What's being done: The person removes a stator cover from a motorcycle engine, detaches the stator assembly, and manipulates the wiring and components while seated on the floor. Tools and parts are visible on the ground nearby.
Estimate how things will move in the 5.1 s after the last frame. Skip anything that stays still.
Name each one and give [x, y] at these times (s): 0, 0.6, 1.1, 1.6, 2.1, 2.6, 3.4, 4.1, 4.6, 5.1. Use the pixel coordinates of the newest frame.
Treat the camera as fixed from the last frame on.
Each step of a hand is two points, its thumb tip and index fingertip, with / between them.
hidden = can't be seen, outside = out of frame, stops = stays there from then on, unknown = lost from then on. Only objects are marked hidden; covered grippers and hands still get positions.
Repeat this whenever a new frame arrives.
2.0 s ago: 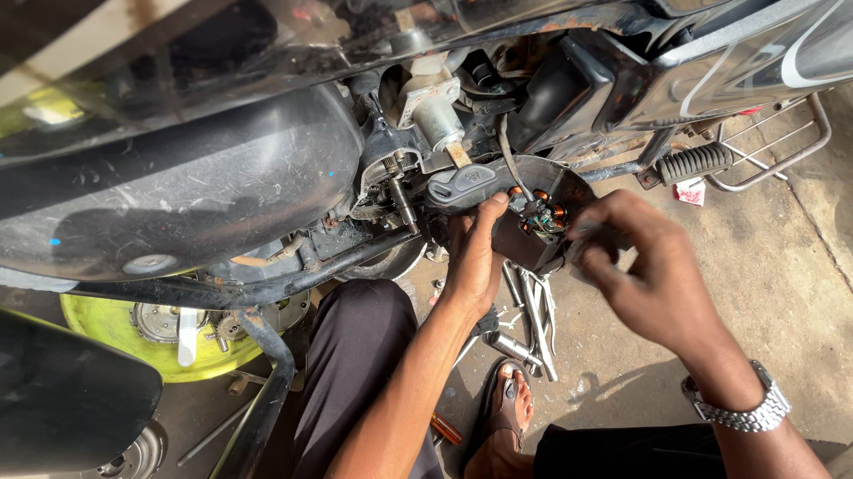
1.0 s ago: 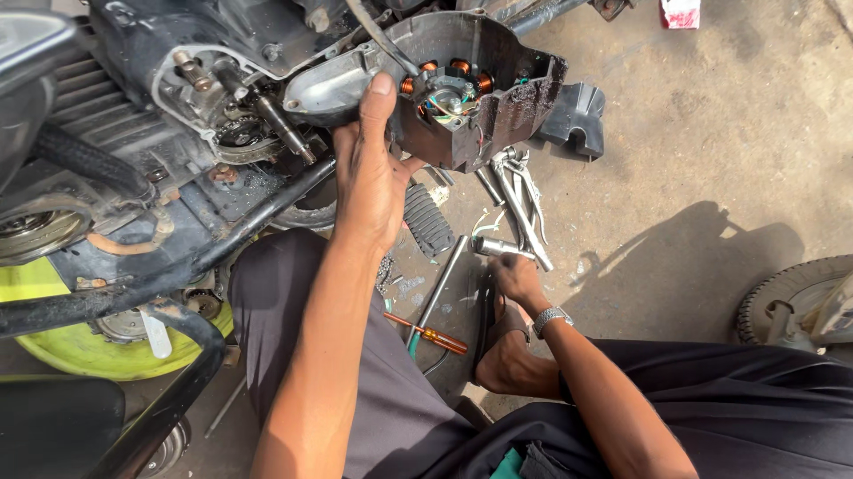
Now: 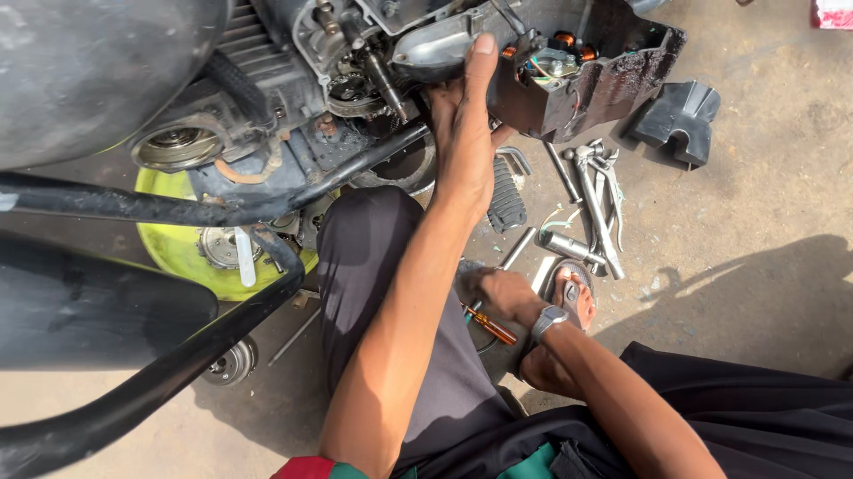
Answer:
T-handle socket wrench: hidden [521, 323] outside [702, 155] outside outside outside outside outside outside
left hand: [486, 44]/[470, 53] [480, 52]/[475, 50] [483, 51]/[478, 67] [508, 26]/[533, 57] [515, 45]/[521, 63] [519, 47]/[516, 59] [517, 44]/[520, 65] [516, 44]/[520, 58] stops
right hand: [469, 292]/[466, 284] [494, 283]/[500, 279] [791, 193]/[802, 165] [800, 181]/[788, 187] [847, 118]/[827, 76] outside/[820, 81] [822, 133]/[786, 106] [810, 133]/[769, 120] [809, 131]/[773, 113] outside/[819, 118]

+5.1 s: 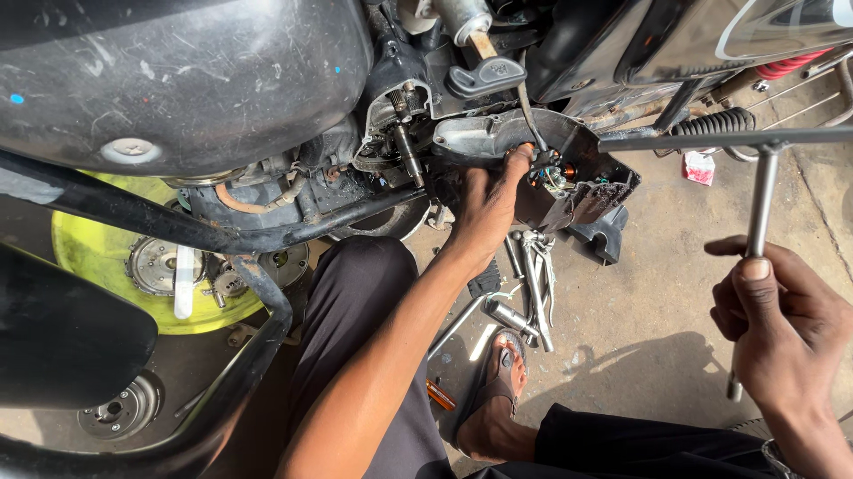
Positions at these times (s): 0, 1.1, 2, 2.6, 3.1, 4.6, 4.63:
T-handle socket wrench: [769, 142] [529, 271] stops
flat steel cutter blade: [481, 342] [481, 350] [506, 340] [622, 184] [586, 185] stops
right hand: [745, 271]/[718, 256] [477, 324]/[497, 323] [485, 345]/[480, 346] [655, 191]/[643, 172] [615, 182]/[600, 163] [615, 179]/[587, 162] [613, 178]/[585, 162]

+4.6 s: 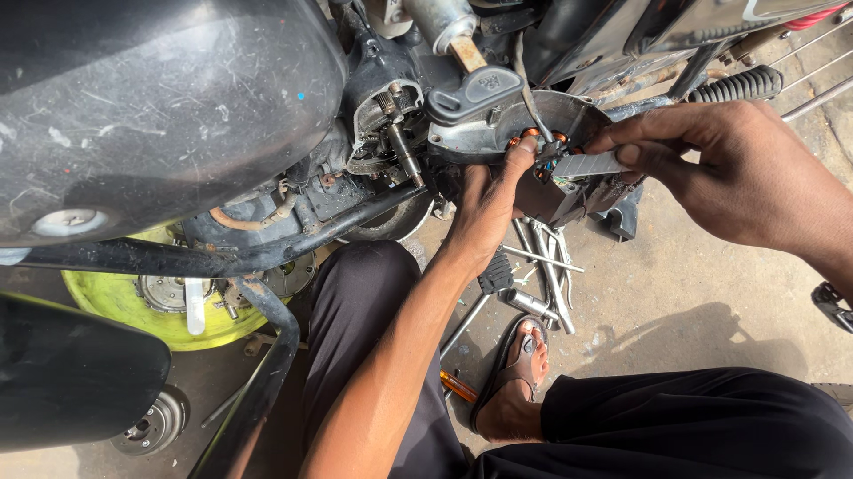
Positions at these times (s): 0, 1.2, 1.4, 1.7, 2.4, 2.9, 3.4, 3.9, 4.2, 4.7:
flat steel cutter blade: [600, 164] [603, 172] [588, 194] [600, 160] [598, 178] [602, 218] [600, 180] [589, 187] [587, 189] [609, 167]
left hand: [521, 154]/[513, 146] [525, 151]/[519, 142] [526, 152]/[521, 148] [525, 152]/[522, 147] [525, 153]/[524, 149] [526, 151]/[524, 148] [526, 150]/[515, 136] [525, 153]/[515, 144] [526, 152]/[525, 153] [524, 152]/[523, 162]
right hand: [628, 162]/[595, 146] [634, 166]/[605, 160] [626, 189]/[607, 173] [636, 162]/[619, 143] [621, 179]/[613, 168] [629, 218]/[601, 201] [620, 197]/[604, 156] [611, 198]/[602, 184] [604, 199]/[593, 183] [617, 191]/[604, 162]

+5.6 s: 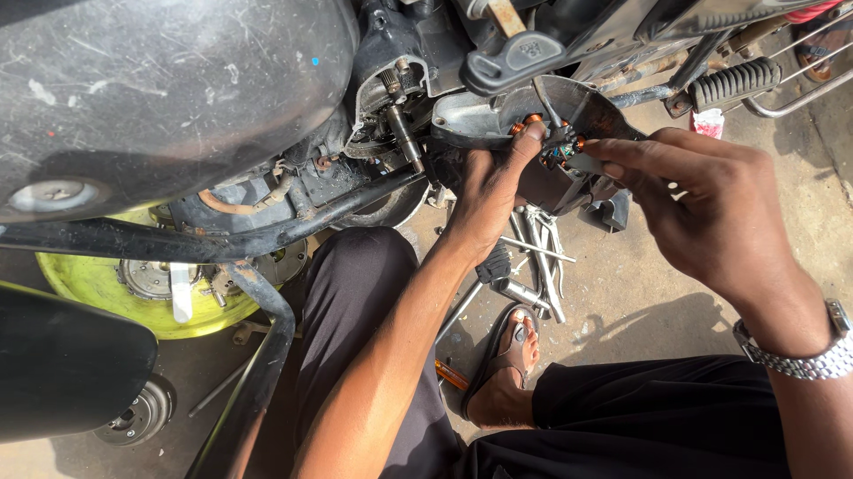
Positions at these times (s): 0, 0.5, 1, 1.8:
flat steel cutter blade: [592, 165] [584, 173] [580, 181] [584, 172]
right hand: [625, 173]/[604, 148] [603, 181]/[591, 163] [598, 184]/[587, 173] [603, 182]/[591, 157]

